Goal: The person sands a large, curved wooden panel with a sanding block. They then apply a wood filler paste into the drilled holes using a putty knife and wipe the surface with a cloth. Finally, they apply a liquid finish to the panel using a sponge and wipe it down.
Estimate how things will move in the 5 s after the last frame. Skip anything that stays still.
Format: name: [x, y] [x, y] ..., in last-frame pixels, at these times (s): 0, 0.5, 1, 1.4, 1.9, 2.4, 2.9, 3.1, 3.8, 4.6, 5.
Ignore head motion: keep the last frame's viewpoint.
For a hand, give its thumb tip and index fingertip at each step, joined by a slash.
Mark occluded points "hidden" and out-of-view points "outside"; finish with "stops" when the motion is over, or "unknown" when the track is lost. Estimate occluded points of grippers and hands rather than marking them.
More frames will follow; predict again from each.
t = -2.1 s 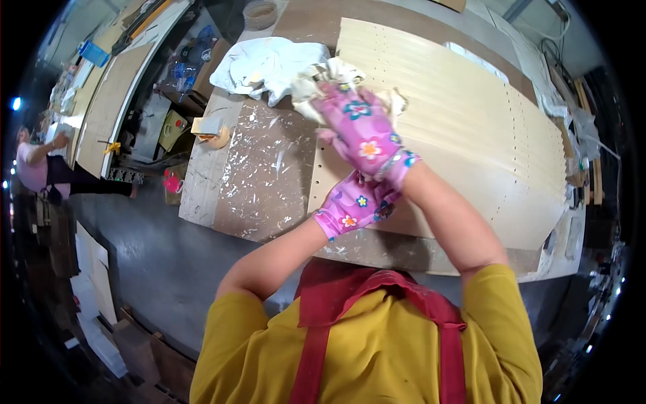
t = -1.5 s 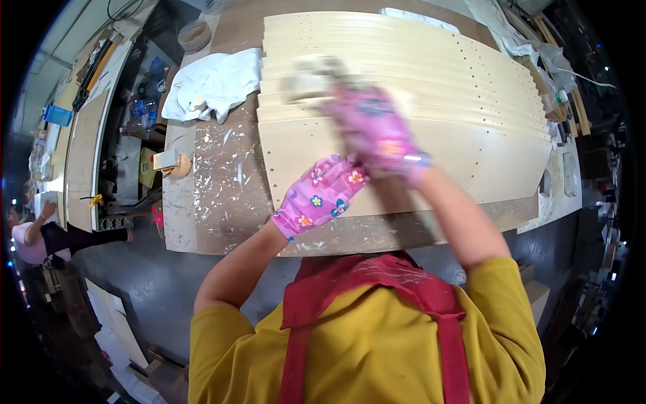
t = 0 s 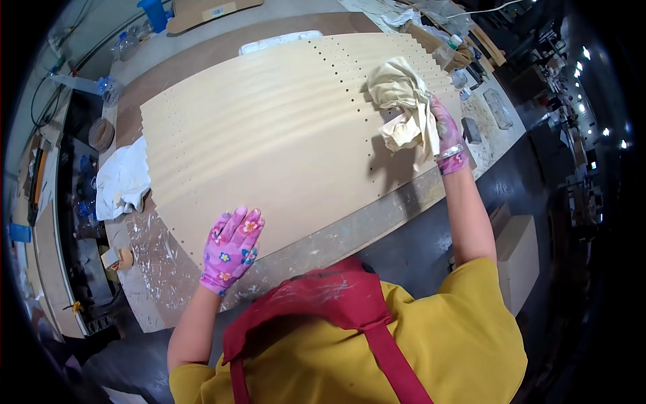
cream wiping cloth: [403, 105] [331, 115] [329, 115] [275, 131] [209, 157] [324, 110] [343, 99] [407, 83] [234, 128] [208, 140] [334, 88]
left hand: [253, 245]/[260, 222] [249, 243]/[257, 226] [251, 245]/[260, 227] [260, 245]/[269, 221] [262, 238]/[269, 217] [258, 239]/[269, 216] [252, 245]/[260, 227] [252, 243]/[260, 227] [257, 241]/[264, 223] [287, 212]/[292, 194] [291, 213]/[299, 192]
right hand: [427, 96]/[416, 87] [334, 137]/[334, 130] [326, 138]/[328, 137] [286, 153]/[278, 150] [221, 172]/[218, 166] [332, 118]/[331, 112] [349, 113]/[348, 111] [404, 91]/[405, 90] [237, 153]/[236, 151] [219, 169]/[220, 159] [317, 112]/[314, 107]

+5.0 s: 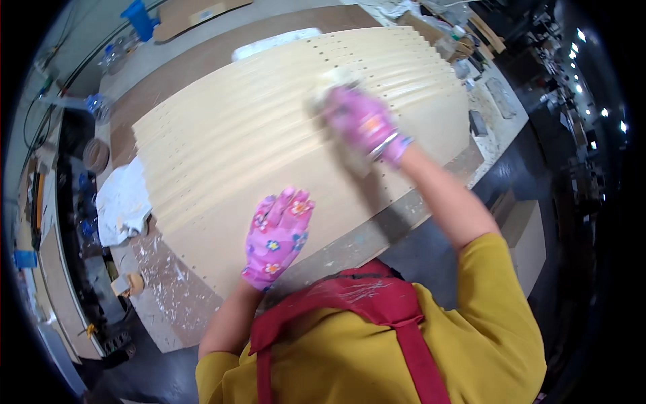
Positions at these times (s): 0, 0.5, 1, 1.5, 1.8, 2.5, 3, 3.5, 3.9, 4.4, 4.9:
cream wiping cloth: [338, 93] [398, 88] [453, 76] [453, 142] [463, 121] [457, 86] [465, 94] hidden hidden hidden hidden
small sanding block: [120, 285] [120, 285] [120, 285] [120, 285] [120, 285] [120, 285] [120, 285] [120, 285] [120, 285] [120, 284] [167, 182]
left hand: [301, 227]/[308, 205] [296, 224]/[302, 201] [315, 199]/[320, 178] [343, 221]/[342, 195] [334, 211]/[334, 184] [343, 211]/[344, 188] [344, 209]/[346, 188] [354, 196]/[360, 175] [259, 291]/[250, 275] [234, 314]/[223, 303] [256, 296]/[249, 281]
right hand: [321, 120]/[317, 114] [384, 103]/[379, 99] [443, 90]/[442, 82] [463, 119]/[460, 120] [473, 101]/[470, 98] [470, 79]/[466, 76] [468, 97]/[470, 85] [388, 139]/[381, 114] [149, 281]/[127, 260] [130, 281]/[116, 274] [176, 166]/[169, 164]

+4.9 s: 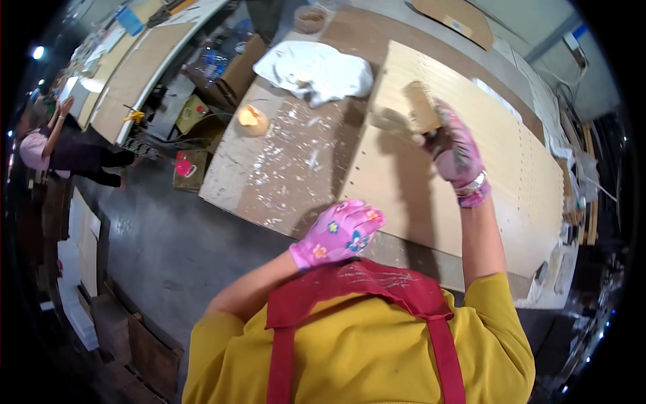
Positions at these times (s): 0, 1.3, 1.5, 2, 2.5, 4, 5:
small sanding block: [422, 107] [371, 98] [414, 97] [448, 116] [502, 151] [470, 153] [470, 109]
left hand: [367, 236]/[382, 221] [401, 232]/[414, 225] [401, 233]/[415, 227] [394, 234]/[414, 226] [392, 234]/[413, 229] [402, 228]/[421, 222] [403, 226]/[421, 220]
right hand: [444, 109]/[423, 98] [380, 117]/[379, 103] [419, 108]/[419, 101] [449, 133]/[451, 118] [504, 156]/[508, 151] [477, 171]/[478, 153] [478, 128]/[478, 111]

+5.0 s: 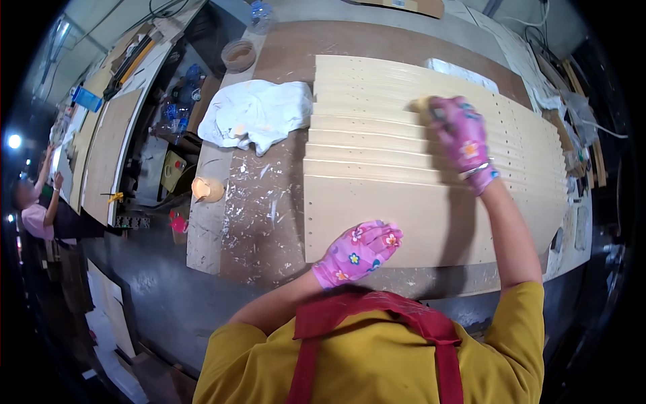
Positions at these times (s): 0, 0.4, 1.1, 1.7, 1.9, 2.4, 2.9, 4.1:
small sanding block: [423, 105] [313, 105] [360, 86] [414, 108] [479, 113] [414, 95] [516, 135] [325, 70]
left hand: [380, 254]/[399, 243] [275, 188]/[276, 169] [314, 124]/[315, 109] [300, 120]/[312, 117] [295, 121]/[307, 118] [306, 125]/[313, 119] [301, 121]/[314, 121] [317, 132]/[320, 117]
right hand: [439, 122]/[435, 103] [339, 111]/[328, 100] [372, 101]/[369, 91] [432, 125]/[426, 110] [485, 124]/[481, 111] [427, 112]/[421, 96] [520, 140]/[520, 131] [345, 80]/[331, 69]

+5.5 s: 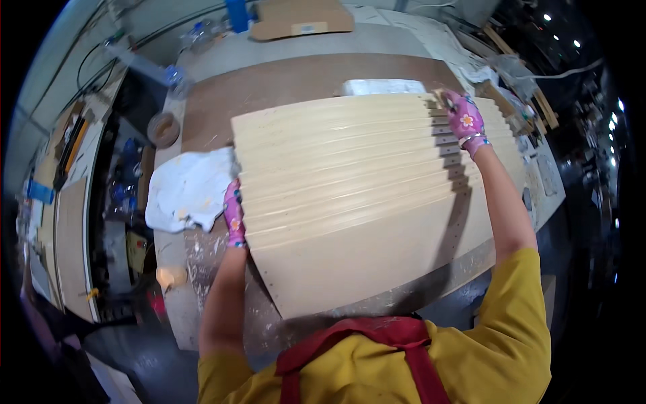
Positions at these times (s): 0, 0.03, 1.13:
small sanding block: [441, 98] [424, 95] [253, 115]
left hand: [241, 181]/[253, 176] [240, 181]/[253, 176] [236, 188]/[241, 180]
right hand: [440, 108]/[438, 94] [431, 103]/[428, 86] [275, 120]/[266, 112]

